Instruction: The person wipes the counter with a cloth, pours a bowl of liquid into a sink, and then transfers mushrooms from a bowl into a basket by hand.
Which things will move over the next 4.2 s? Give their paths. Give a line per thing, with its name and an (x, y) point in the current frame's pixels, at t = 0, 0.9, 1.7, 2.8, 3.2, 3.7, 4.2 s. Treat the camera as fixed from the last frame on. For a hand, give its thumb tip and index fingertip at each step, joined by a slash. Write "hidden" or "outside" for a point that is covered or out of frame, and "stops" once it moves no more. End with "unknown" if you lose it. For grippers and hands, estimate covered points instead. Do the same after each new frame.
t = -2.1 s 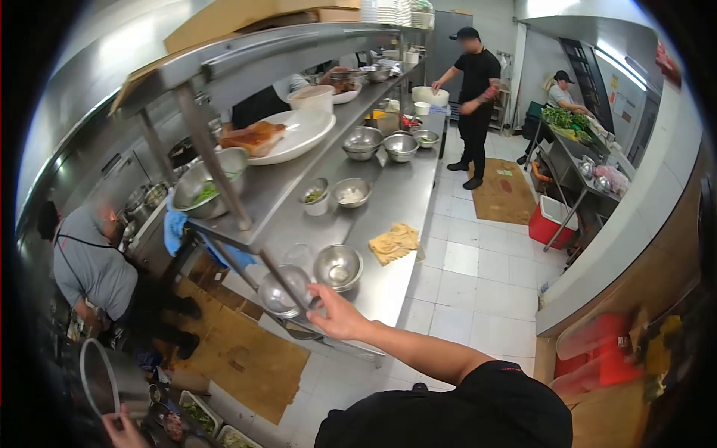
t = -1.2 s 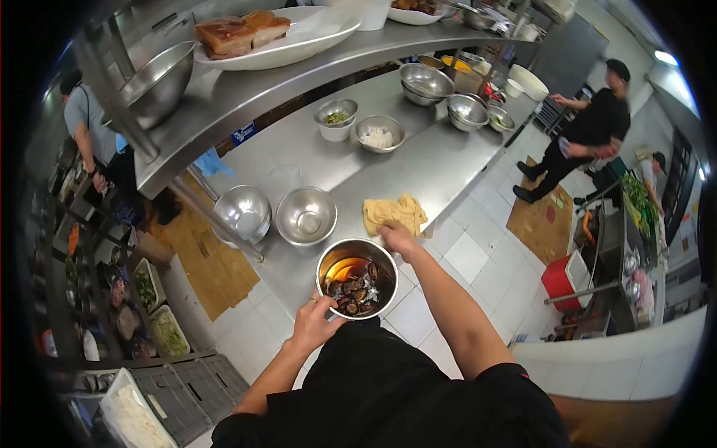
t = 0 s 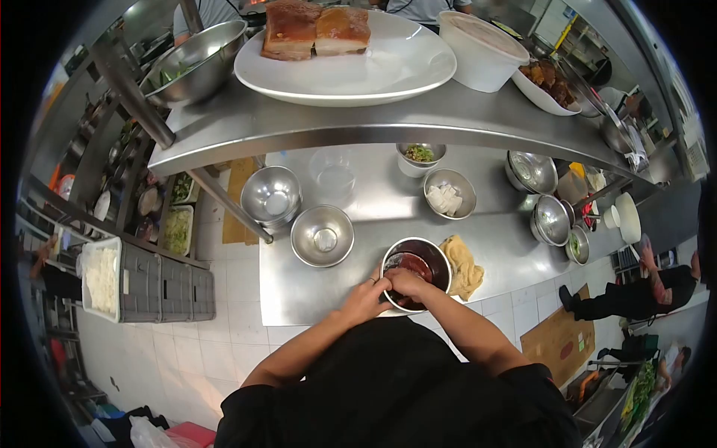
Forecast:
steel pot: (416, 272) (409, 281) (409, 281) (409, 281) (412, 280) (422, 291) (526, 327)
small steel bowl: (322, 235) (320, 236) (330, 271) (390, 211) (390, 230) stops
dark soaked mushrooms: hidden (397, 276) (387, 228) stops
left hand: (393, 303)/(389, 286) (298, 245)/(293, 249) (302, 282)/(299, 291) (376, 220)/(371, 225) (394, 267)/(378, 269) (395, 284)/(386, 288) (501, 300)/(497, 300)
right hand: (383, 276)/(378, 279) (388, 255)/(384, 270) (385, 297)/(383, 291) (423, 231)/(416, 224) (421, 297)/(416, 291) (413, 313)/(409, 312) (531, 359)/(533, 351)

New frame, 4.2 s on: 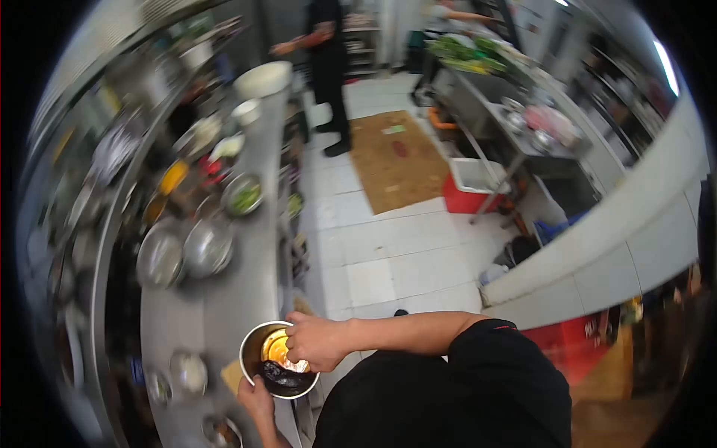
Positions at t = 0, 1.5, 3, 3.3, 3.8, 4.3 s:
steel pot: (279, 360) (591, 164) (300, 261) (244, 322) (236, 316) (233, 322)
left hand: (258, 373)/(259, 374) (417, 197)/(416, 201) (341, 237)/(329, 249) (272, 282)/(265, 298) (232, 244)/(216, 261) outside
right hand: (313, 362)/(305, 358) (601, 171)/(595, 168) (347, 183)/(327, 174) (245, 75)/(235, 66) outside outside

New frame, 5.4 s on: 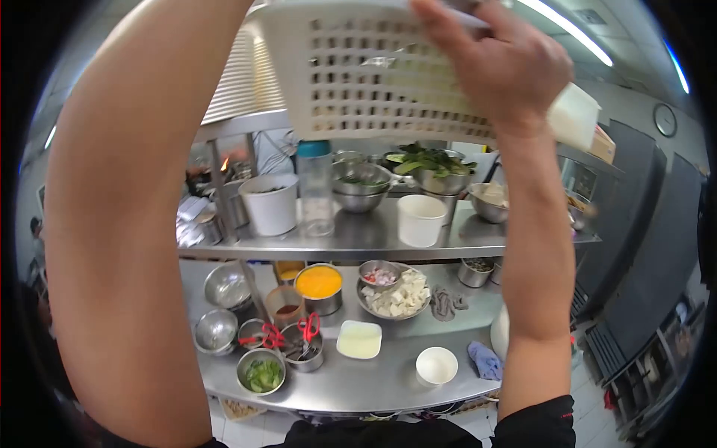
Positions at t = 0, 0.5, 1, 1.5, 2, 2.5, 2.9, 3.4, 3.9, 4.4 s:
steel pot: (171, 339) (171, 339) (171, 339) (171, 339) (171, 339) (171, 339) (171, 339) (178, 335) (187, 301) (187, 301)
white plastic basket: hidden hidden (210, 288) (150, 332) (136, 302) (132, 311) (126, 348) (116, 374) (141, 365) (168, 364)
clear plastic bag of food: hidden hidden hidden (82, 338) (128, 337) (129, 325) stops
green cabbage: hidden hidden hidden (342, 304) (342, 304) (342, 304) (342, 304) (342, 304) (342, 304) (219, 388)

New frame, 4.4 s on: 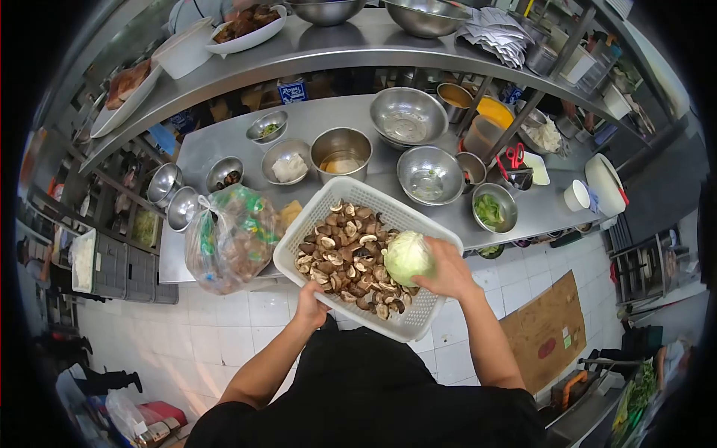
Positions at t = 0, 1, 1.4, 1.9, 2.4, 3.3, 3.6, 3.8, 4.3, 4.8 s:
white plastic basket: (366, 260) (374, 249) (371, 250) (374, 243) stops
green cabbage: (409, 258) (412, 271) (547, 220) (532, 214) stops
sliced brown mushrooms: (351, 258) (351, 258) (351, 258) (351, 258) (363, 222) (339, 142) (344, 147) stops
left hand: (321, 282)/(331, 268) (339, 284)/(345, 272) (328, 280)/(316, 276) (366, 239)/(338, 201) (357, 219)/(347, 201) (338, 113)/(334, 113) (335, 117)/(345, 129) (340, 130)/(337, 135) (355, 227)/(334, 195) (361, 195)/(348, 191)
right hand: (416, 273)/(429, 238) (425, 288)/(435, 252) (569, 213)/(563, 218) (532, 204)/(537, 199) (358, 216)/(386, 211) (343, 113)/(342, 126) (348, 113)/(348, 129) (403, 132)/(406, 133) (389, 140)/(392, 138) (366, 202)/(386, 202)

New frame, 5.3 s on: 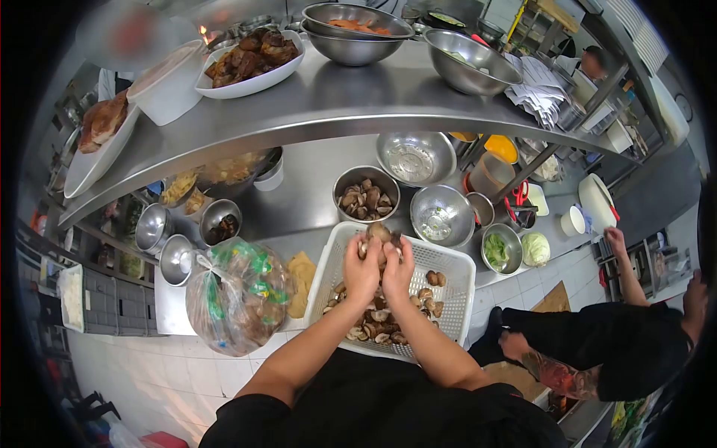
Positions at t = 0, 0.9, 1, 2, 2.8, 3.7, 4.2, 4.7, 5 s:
sliced brown mushrooms: (379, 241) (366, 198) (366, 198) (383, 222) (369, 187) (367, 195) (367, 195) (387, 275) (376, 274)
left hand: (375, 237)/(367, 235) (377, 304)/(362, 271) (367, 337)/(362, 287) (387, 203)/(381, 194) (366, 172)/(360, 163) (381, 214)/(361, 171) (378, 261)/(368, 243) (386, 266)/(374, 252) (375, 256)/(371, 251)
right hand: (388, 242)/(393, 233) (414, 270)/(427, 259) (414, 303)/(436, 286) (399, 198)/(399, 194) (382, 168)/(382, 165) (370, 184)/(373, 174) (401, 268)/(409, 266) (398, 265)/(409, 262) (382, 255)/(387, 251)

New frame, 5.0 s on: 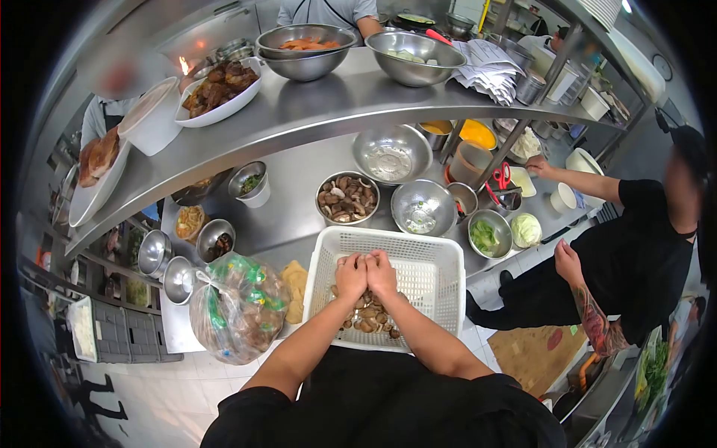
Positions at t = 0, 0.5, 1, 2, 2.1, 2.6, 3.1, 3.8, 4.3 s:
sliced brown mushrooms: (365, 272) (359, 222) (343, 189) (348, 199) (348, 199) (348, 199) (371, 317) (349, 187) (352, 196)
left hand: (361, 255)/(358, 251) (355, 202)/(355, 199) (338, 183)/(332, 172) (352, 192)/(345, 172) (351, 187)/(342, 171) (363, 310)/(360, 268) (370, 299)/(370, 294) (343, 168)/(341, 163) (347, 171)/(343, 168)
right hand: (368, 254)/(374, 250) (367, 197)/(360, 197) (345, 179)/(344, 173) (339, 193)/(341, 176) (355, 172)/(349, 176) (361, 301)/(361, 277) (372, 292)/(372, 290) (352, 167)/(349, 159) (356, 168)/(353, 159)

